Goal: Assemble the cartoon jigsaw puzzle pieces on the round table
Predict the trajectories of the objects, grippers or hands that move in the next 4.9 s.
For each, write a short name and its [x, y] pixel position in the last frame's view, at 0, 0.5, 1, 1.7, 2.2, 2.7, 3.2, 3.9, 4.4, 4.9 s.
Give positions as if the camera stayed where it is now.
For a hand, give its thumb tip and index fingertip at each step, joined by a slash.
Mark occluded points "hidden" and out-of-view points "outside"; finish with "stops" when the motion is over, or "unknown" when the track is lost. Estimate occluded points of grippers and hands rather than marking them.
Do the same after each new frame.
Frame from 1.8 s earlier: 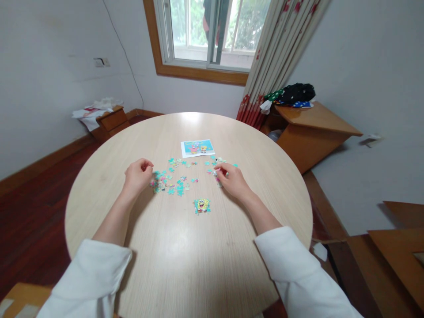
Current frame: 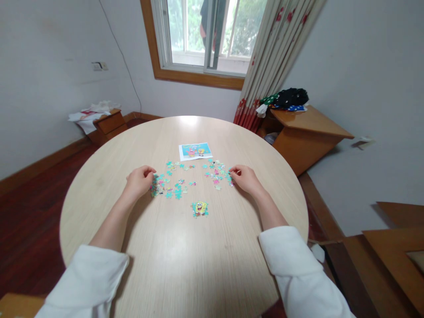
left hand: [152, 174]/[155, 174] [155, 177]/[158, 177] [160, 178]/[161, 180] [162, 179]/[162, 181] [161, 179]/[162, 181] [161, 179]/[162, 181] [161, 178]/[162, 181] [154, 176]/[154, 180] [153, 177]/[152, 181] [159, 182]/[155, 182]
right hand: [232, 174]/[228, 174] [230, 175]/[225, 175] [229, 175]/[224, 176] [227, 176]/[222, 177] stops

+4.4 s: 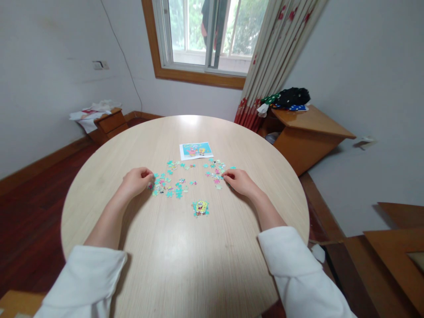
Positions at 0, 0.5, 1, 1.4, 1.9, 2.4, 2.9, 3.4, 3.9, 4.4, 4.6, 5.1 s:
left hand: [153, 176]/[153, 180] [159, 181]/[156, 181] [158, 181]/[156, 181] [159, 182]/[157, 181] [154, 179]/[156, 180] [160, 181]/[155, 183] [158, 181]/[154, 183] [158, 181]/[154, 183] [159, 180]/[153, 183] [171, 171]/[166, 171] [175, 174]/[170, 174] [169, 174]/[169, 172]

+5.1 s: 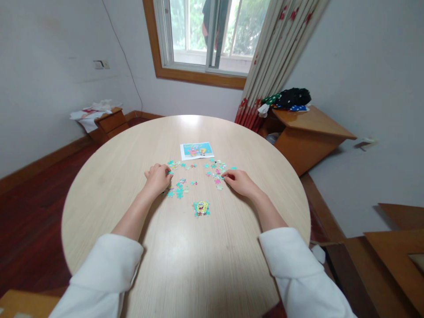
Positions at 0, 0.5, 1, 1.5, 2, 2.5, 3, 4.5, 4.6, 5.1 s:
turquoise puzzle piece: [171, 174] [173, 172] [183, 176] [198, 193] [200, 196] [205, 198] [205, 199] [239, 179] stops
left hand: [170, 174]/[170, 172] [172, 174]/[173, 172] [186, 177]/[185, 174] [199, 190]/[193, 186] [200, 192]/[194, 190] [199, 199]/[191, 199] [198, 201]/[191, 201] [185, 180]/[180, 185] [182, 177]/[176, 182] [168, 169]/[164, 174]
right hand: [225, 178]/[220, 178] [225, 178]/[220, 178] [226, 175]/[220, 177] [196, 191]/[190, 186] [197, 194]/[195, 192] [204, 196]/[201, 195] [207, 197]/[203, 197] [239, 178]/[239, 179] stops

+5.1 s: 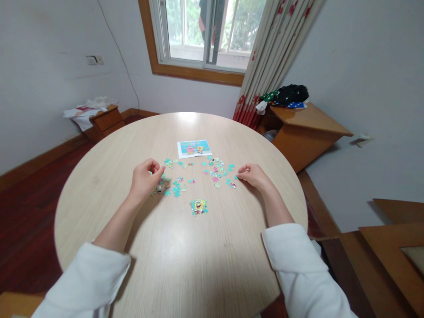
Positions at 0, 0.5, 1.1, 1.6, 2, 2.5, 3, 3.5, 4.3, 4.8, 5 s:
left hand: [164, 167]/[160, 172] [159, 171]/[155, 175] [158, 171]/[160, 172] [174, 206]/[190, 205] [178, 212]/[193, 214] [180, 210]/[193, 212] [183, 206]/[194, 207] [173, 198]/[185, 203] [146, 174]/[156, 180] [162, 192]/[163, 188] [161, 192]/[162, 188]
right hand: [237, 177]/[238, 173] [236, 169]/[237, 169] [228, 172]/[222, 170] [215, 204]/[202, 203] [215, 203]/[205, 207] [214, 203]/[207, 209] [213, 201]/[206, 205] [211, 210]/[199, 212] [210, 218]/[200, 221] stops

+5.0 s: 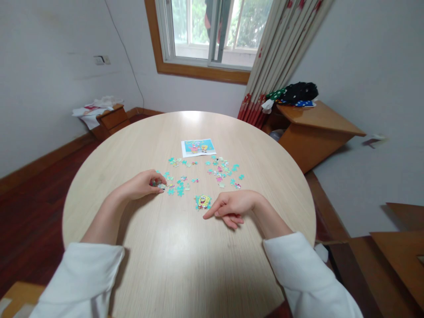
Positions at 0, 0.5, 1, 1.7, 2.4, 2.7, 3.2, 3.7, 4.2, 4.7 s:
puzzle piece with black shoe: [162, 186] [163, 187] [184, 193] [205, 211] stops
left hand: [165, 191]/[166, 187] [164, 192]/[166, 188] [185, 193]/[179, 190] [206, 206]/[194, 201] [198, 205]/[189, 203] stops
right hand: [214, 218]/[203, 221] [213, 219]/[203, 221] [205, 200]/[202, 205] [201, 208]/[198, 203] [204, 209]/[200, 210] [206, 209]/[200, 210] [204, 208]/[202, 207] [206, 219]/[200, 212] [205, 218]/[202, 212] [205, 209]/[204, 208]

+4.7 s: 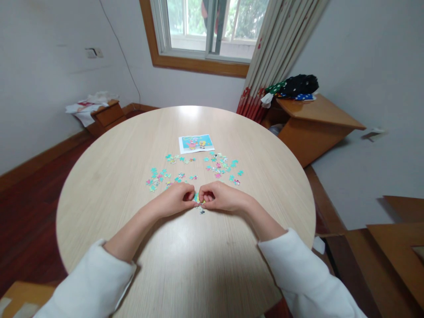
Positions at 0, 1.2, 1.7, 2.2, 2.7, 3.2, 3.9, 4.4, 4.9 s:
left hand: [196, 203]/[186, 203] [202, 206]/[190, 204] [198, 193]/[185, 196] [169, 166]/[163, 171] [152, 162]/[150, 165] [148, 163]/[150, 164] unknown
right hand: [203, 206]/[203, 206] [208, 189]/[206, 189] [209, 187]/[207, 188] [216, 175]/[212, 174] [218, 173]/[213, 171] [224, 171]/[218, 168] [233, 165]/[228, 164] [238, 164]/[232, 162] [242, 163]/[236, 160]

